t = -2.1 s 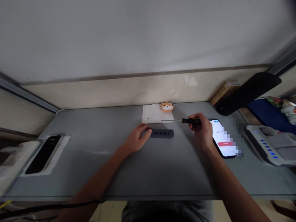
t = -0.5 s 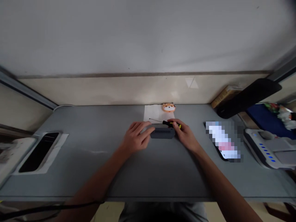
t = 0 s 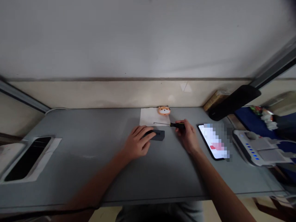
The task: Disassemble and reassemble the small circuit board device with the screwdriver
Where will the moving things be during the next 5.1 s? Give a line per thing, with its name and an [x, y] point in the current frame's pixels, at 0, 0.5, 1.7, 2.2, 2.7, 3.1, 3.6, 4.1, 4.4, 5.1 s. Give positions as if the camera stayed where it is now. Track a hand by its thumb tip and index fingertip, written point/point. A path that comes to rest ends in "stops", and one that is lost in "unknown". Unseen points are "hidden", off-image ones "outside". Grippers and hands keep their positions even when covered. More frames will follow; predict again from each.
black and yellow screwdriver: [173, 125] [181, 128] [184, 125] [184, 121] [182, 143] [182, 143] [170, 145] [172, 143] [177, 140] [184, 131]
dark gray device case base: [154, 135] [154, 135] [156, 135] [154, 134] [157, 138] stops
left hand: [147, 137]/[156, 135] [150, 136]/[158, 132] [150, 137]/[160, 129] [146, 135]/[148, 129] [149, 132]/[150, 130] [149, 132]/[151, 130] [147, 131]/[151, 128] [153, 143]/[155, 141] [158, 148]/[158, 145] [146, 126]/[147, 127]
right hand: [184, 117]/[175, 123] [189, 117]/[184, 124] [193, 117]/[188, 123] [196, 114]/[189, 120] [190, 131]/[183, 143] [191, 133]/[181, 145] [176, 136]/[169, 146] [181, 133]/[173, 143] [187, 127]/[179, 137] [196, 120]/[188, 128]

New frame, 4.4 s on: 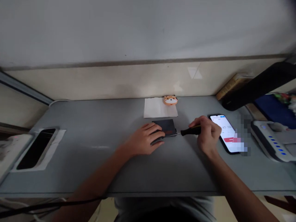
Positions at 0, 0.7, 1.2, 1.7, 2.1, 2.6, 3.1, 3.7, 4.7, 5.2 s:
black and yellow screwdriver: [187, 132] [194, 122] [198, 121] [198, 122] [186, 127] [189, 129] [187, 128] [187, 135] [200, 121] [200, 124]
dark gray device case base: [165, 131] [163, 131] [163, 131] [162, 133] [154, 137] [154, 137] [155, 137] [156, 138] [151, 135] [154, 137]
dark gray device cover with red lettering: [166, 127] [163, 127] [163, 127] [163, 131] [155, 135] [155, 135] [156, 136] [156, 136] [153, 133] [155, 134]
left hand: [164, 140]/[164, 137] [151, 116]/[152, 117] [153, 116]/[154, 114] [157, 128]/[161, 124] [153, 121]/[158, 127] [153, 121]/[158, 126] [159, 125]/[163, 127] [162, 131]/[165, 133] [153, 108]/[152, 109] [158, 140]/[158, 125]
right hand: [200, 117]/[189, 129] [210, 109]/[199, 118] [215, 108]/[202, 117] [216, 109]/[201, 119] [195, 115]/[187, 125] [200, 115]/[190, 128] [198, 116]/[188, 127] [195, 118]/[187, 133] [218, 109]/[204, 117] [221, 111]/[206, 121]

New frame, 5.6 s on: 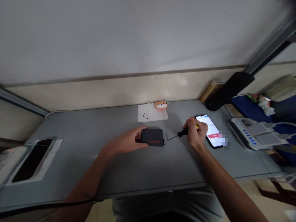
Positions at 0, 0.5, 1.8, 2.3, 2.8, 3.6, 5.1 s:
black and yellow screwdriver: [182, 133] [174, 141] [171, 134] [165, 138] [170, 136] [175, 131] [179, 126]
dark gray device case base: [152, 139] [158, 135] [152, 134] [151, 134] [152, 134] [154, 134] [150, 130]
dark gray device cover with red lettering: [153, 137] [159, 132] [172, 127] [172, 127] [172, 127] [172, 127] [171, 130]
green circuit board: hidden hidden [156, 132] [156, 132] [156, 132] [156, 132] [160, 153]
left hand: [148, 144]/[150, 131] [157, 141]/[154, 125] [149, 142]/[151, 127] [150, 143]/[149, 135] [152, 140]/[150, 136] [149, 130]/[151, 132] [166, 162]/[163, 148]
right hand: [188, 119]/[183, 131] [183, 140]/[174, 143] [181, 129]/[174, 136] [171, 133]/[165, 140] [178, 128]/[170, 136] [189, 118]/[177, 128] [172, 125]/[170, 123]

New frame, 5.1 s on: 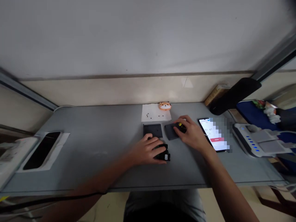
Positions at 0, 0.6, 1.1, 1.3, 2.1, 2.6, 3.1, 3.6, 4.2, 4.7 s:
black and yellow screwdriver: [181, 128] [175, 124] [175, 123] [175, 123] [174, 123] [176, 123] stops
dark gray device cover with red lettering: [173, 131] [169, 129] stops
green circuit board: [161, 153] [161, 146] [161, 146] [161, 146] [165, 147] stops
left hand: [167, 162]/[165, 148] [146, 133]/[145, 132] [147, 136]/[145, 131] [147, 139]/[145, 130] [151, 143]/[153, 140] [142, 126]/[145, 122] [142, 127]/[145, 126] [141, 127]/[144, 129] [140, 124]/[142, 122] [138, 123]/[141, 125]
right hand: [175, 126]/[173, 124] [169, 126]/[170, 124] [168, 124]/[169, 122] [168, 124]/[169, 122] [168, 124]/[168, 122] [169, 123]/[169, 122] [169, 124]/[169, 122] [169, 125]/[169, 123] stops

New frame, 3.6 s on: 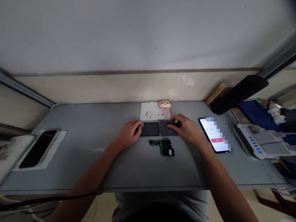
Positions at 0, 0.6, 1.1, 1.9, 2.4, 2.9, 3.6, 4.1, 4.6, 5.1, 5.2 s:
black and yellow screwdriver: [177, 123] [177, 124] [176, 125] [176, 124] [176, 124] [177, 124] [179, 123] [179, 122] [176, 124] [179, 123] [188, 118]
left hand: [139, 126]/[143, 128] [139, 123]/[141, 121] [136, 122]/[139, 124] [136, 123]/[141, 122] [139, 123]/[142, 122] [140, 124]/[142, 123] [141, 125]/[142, 122] [141, 125]/[142, 123] [141, 124]/[143, 122] stops
right hand: [169, 124]/[169, 122] [169, 128]/[167, 121] [170, 126]/[167, 121] [169, 125]/[168, 123] [169, 125]/[167, 122] [169, 125]/[168, 122] [170, 123]/[169, 118] [172, 120]/[170, 115] [169, 122]/[168, 120] [173, 121]/[172, 115] [182, 116]/[180, 109]

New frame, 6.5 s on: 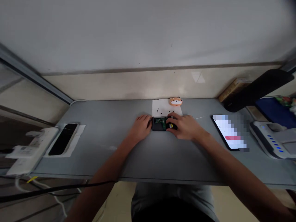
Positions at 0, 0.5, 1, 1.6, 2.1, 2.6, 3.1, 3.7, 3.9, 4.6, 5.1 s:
black and yellow screwdriver: [177, 125] [178, 127] [205, 111] [190, 109] [188, 110] [187, 112] [186, 113] [187, 112] [186, 113] [185, 115] [184, 114]
left hand: [149, 121]/[153, 120] [150, 122]/[153, 123] [162, 124]/[163, 116] [167, 130]/[169, 117] [165, 131]/[166, 122] [163, 122]/[163, 120] [161, 120]/[162, 123] [163, 120]/[163, 123] [164, 120]/[164, 123] [166, 127]/[167, 130] [167, 130]/[167, 120]
right hand: [168, 128]/[166, 123] [169, 130]/[166, 124] [213, 98]/[205, 108] [194, 100]/[192, 107] [198, 99]/[192, 109] [195, 99]/[190, 110] [194, 98]/[190, 110] [196, 98]/[190, 111] [194, 99]/[190, 110] [182, 114]/[185, 110] [182, 114]/[183, 110]

